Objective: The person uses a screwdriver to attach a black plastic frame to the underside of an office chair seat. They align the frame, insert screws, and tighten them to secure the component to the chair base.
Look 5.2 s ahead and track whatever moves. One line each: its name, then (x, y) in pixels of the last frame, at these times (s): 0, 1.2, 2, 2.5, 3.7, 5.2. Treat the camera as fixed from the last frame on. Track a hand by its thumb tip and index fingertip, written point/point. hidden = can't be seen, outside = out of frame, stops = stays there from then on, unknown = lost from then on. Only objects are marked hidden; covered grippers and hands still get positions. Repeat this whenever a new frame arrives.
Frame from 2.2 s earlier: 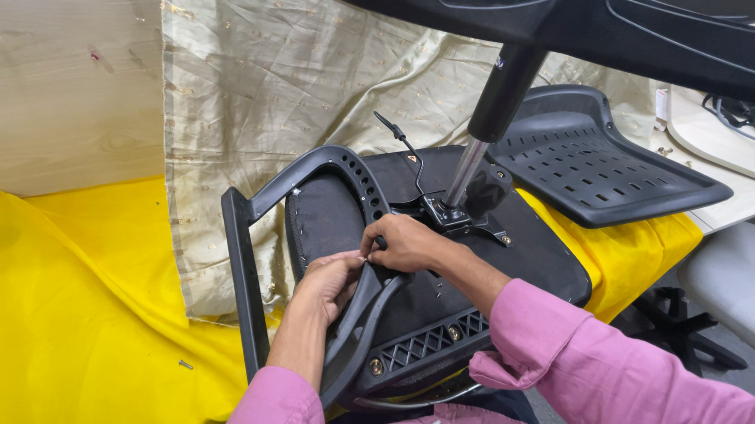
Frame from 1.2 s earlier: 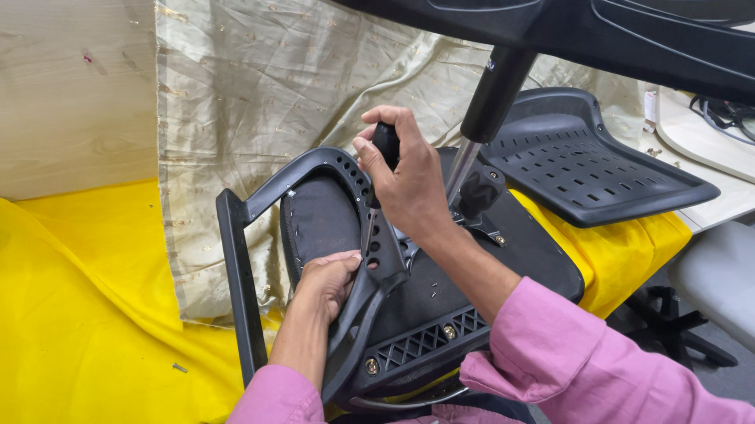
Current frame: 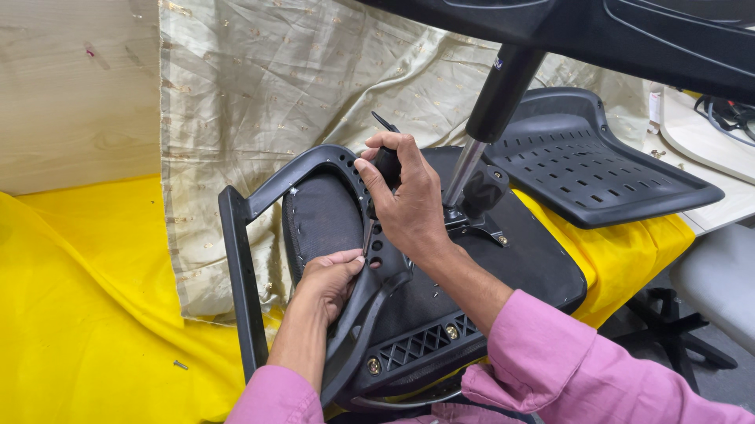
black-handled screwdriver: (380, 188) (355, 196) (355, 202) (338, 210) (346, 198) (349, 196)
black plastic frame with holes: (361, 192) (337, 165) (344, 156) (350, 158) (345, 157) (334, 153)
right hand: (358, 163)/(373, 144) (335, 201)/(321, 140) (324, 209)/(314, 162) (319, 243)/(302, 203) (324, 217)/(322, 170) (326, 216)/(310, 169)

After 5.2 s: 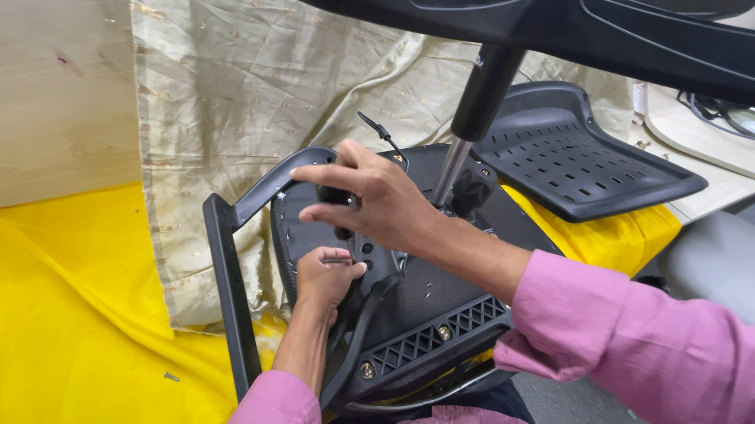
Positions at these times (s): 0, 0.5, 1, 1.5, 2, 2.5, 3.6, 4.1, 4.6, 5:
black-handled screwdriver: (337, 203) (341, 200) (322, 211) (336, 218) (327, 217) (328, 215) (323, 222) (316, 212) (358, 188) (457, 245)
black plastic frame with holes: (321, 159) (320, 161) (313, 164) (329, 165) (326, 166) (324, 163) (323, 165) (326, 160) (338, 166) (353, 195)
left hand: (364, 268)/(351, 257) (365, 269)/(349, 259) (366, 268)/(351, 259) (366, 265)/(351, 256) (365, 268)/(349, 257) (365, 270)/(349, 261) (365, 269)/(348, 261) (366, 267)/(354, 258) (363, 260)/(350, 251) (380, 242)/(359, 241)
right hand: (315, 223)/(297, 176) (316, 206)/(309, 175) (299, 231)/(314, 204) (336, 231)/(305, 190) (312, 229)/(293, 192) (318, 228)/(289, 195) (318, 245)/(283, 187) (301, 241)/(301, 190) (346, 174)/(367, 135) (428, 178)/(427, 175)

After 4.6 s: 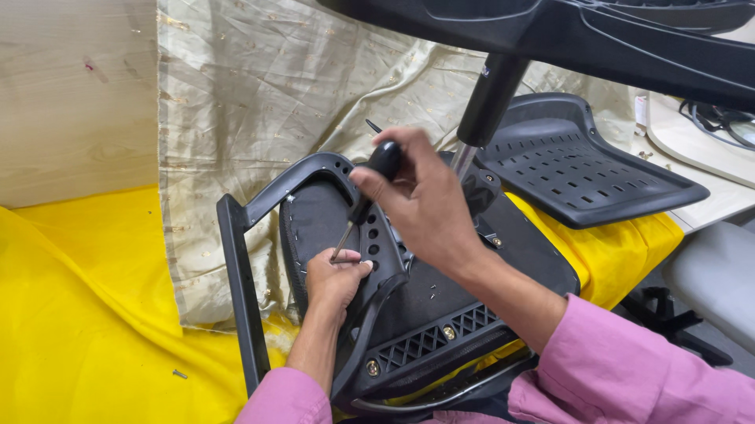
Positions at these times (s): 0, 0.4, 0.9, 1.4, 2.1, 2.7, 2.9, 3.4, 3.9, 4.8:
black-handled screwdriver: (367, 196) (463, 252) (462, 262) (490, 291) (447, 275) (435, 279) (434, 281) (436, 280) (481, 288) (413, 235)
black plastic frame with holes: (347, 174) (361, 203) (365, 200) (365, 202) (371, 206) (363, 207) (363, 207) (351, 199) (360, 207) (363, 195)
left hand: (370, 266)/(358, 258) (387, 249)/(366, 248) (384, 259)/(373, 252) (382, 260)/(372, 256) (343, 256)/(337, 248) (320, 345)/(314, 343) (335, 341)/(329, 348) (352, 285)/(348, 292) (373, 285)/(361, 302) (366, 271)/(376, 271)
right hand: (355, 182)/(375, 145) (434, 186)/(433, 184) (434, 205)/(442, 194) (446, 259)/(447, 242) (429, 292)/(449, 294) (436, 298)/(438, 294) (437, 299)/(439, 292) (431, 295)/(442, 296) (429, 246)/(437, 255) (387, 275)/(385, 267)

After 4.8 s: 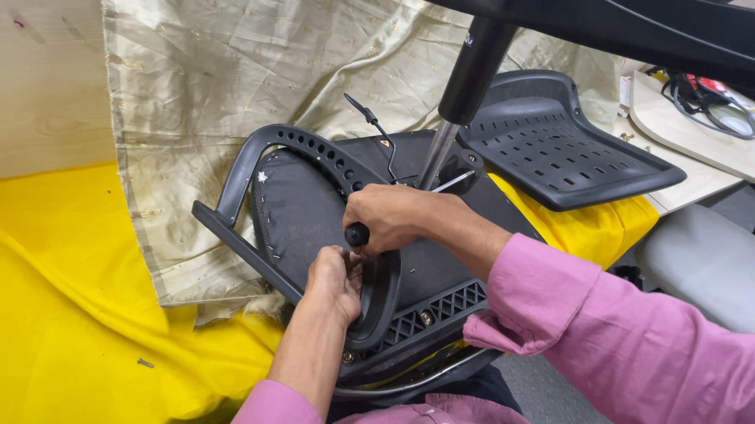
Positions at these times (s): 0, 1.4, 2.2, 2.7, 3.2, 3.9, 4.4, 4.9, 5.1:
black-handled screwdriver: (395, 214) (375, 202) (376, 202) (376, 202) (379, 207) (378, 203) (329, 141) (409, 165) (401, 188)
black plastic frame with holes: (343, 171) (330, 161) (328, 164) (328, 162) (330, 163) (329, 166) (329, 161) (345, 172) (349, 170)
left hand: (344, 251)/(356, 251) (339, 248)/(355, 245) (336, 248)/(351, 242) (337, 249)/(352, 243) (334, 250)/(349, 246) (337, 251)/(360, 249) (353, 251)/(362, 250) (371, 257)/(378, 251) (373, 256)/(375, 245)
right hand: (367, 256)/(365, 247) (364, 258)/(355, 242) (361, 253)/(355, 240) (363, 264)/(354, 248) (365, 269)/(359, 250) (363, 270)/(348, 232) (330, 167)/(303, 132) (383, 163)/(411, 105) (381, 185)/(404, 134)

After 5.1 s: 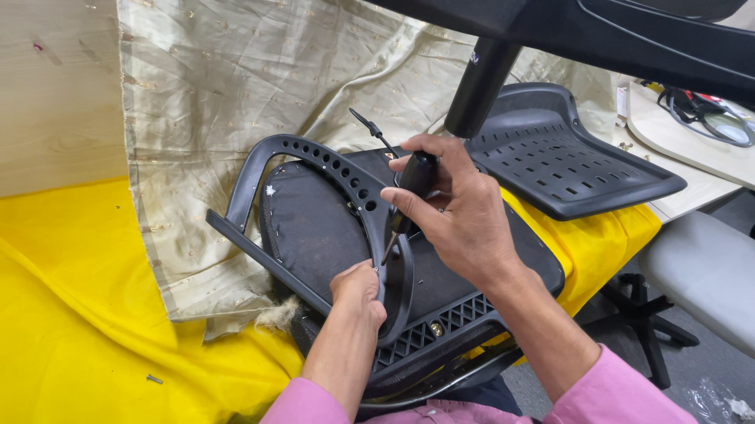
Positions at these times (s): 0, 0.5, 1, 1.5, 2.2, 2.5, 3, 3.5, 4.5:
black-handled screwdriver: (408, 198) (404, 206) (404, 206) (411, 203) (411, 209) (408, 213) (410, 211) (421, 206) (410, 213)
black plastic frame with holes: (353, 180) (354, 180) (353, 180) (353, 179) (355, 174) (346, 175) (348, 170) (382, 161) (378, 163)
right hand: (389, 195)/(410, 146) (385, 206)/(405, 160) (385, 207)/(406, 161) (392, 200)/(414, 157) (407, 208)/(419, 153) (414, 201)/(419, 149) (415, 206)/(420, 155) (404, 214)/(409, 174) (394, 230)/(397, 181)

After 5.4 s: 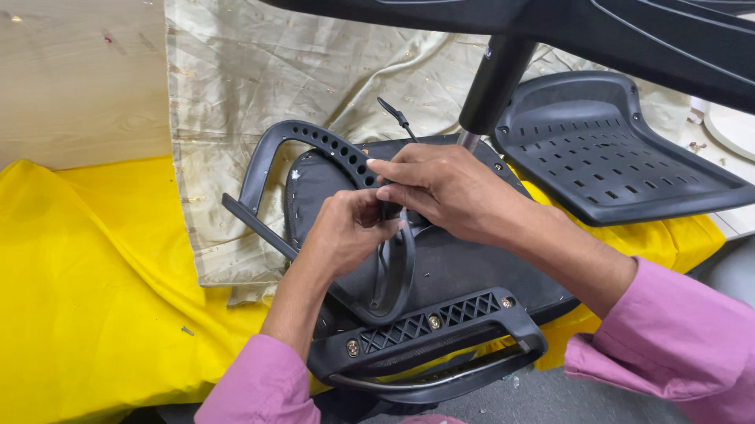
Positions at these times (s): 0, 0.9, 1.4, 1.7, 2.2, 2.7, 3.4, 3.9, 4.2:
black-handled screwdriver: (388, 212) (377, 205) (391, 202) (371, 202) (371, 201) (351, 199) (384, 187) (372, 208) (360, 207)
black plastic frame with holes: (352, 159) (352, 159) (352, 159) (353, 147) (352, 146) (354, 138) (356, 136) (353, 146) (352, 142)
left hand: (402, 222)/(390, 208) (391, 219)/(378, 199) (395, 229)/(386, 220) (387, 243)/(381, 235) (384, 244)/(388, 248) (397, 219)/(388, 220) (389, 237)/(384, 241) (390, 232)/(386, 235) (394, 231)/(385, 236)
right hand: (381, 194)/(369, 166) (364, 194)/(353, 174) (374, 201)/(382, 181) (339, 210)/(379, 185) (355, 225)/(340, 186) (343, 216)/(319, 174) (358, 198)/(369, 158) (342, 223)/(356, 178) (355, 225)/(332, 181)

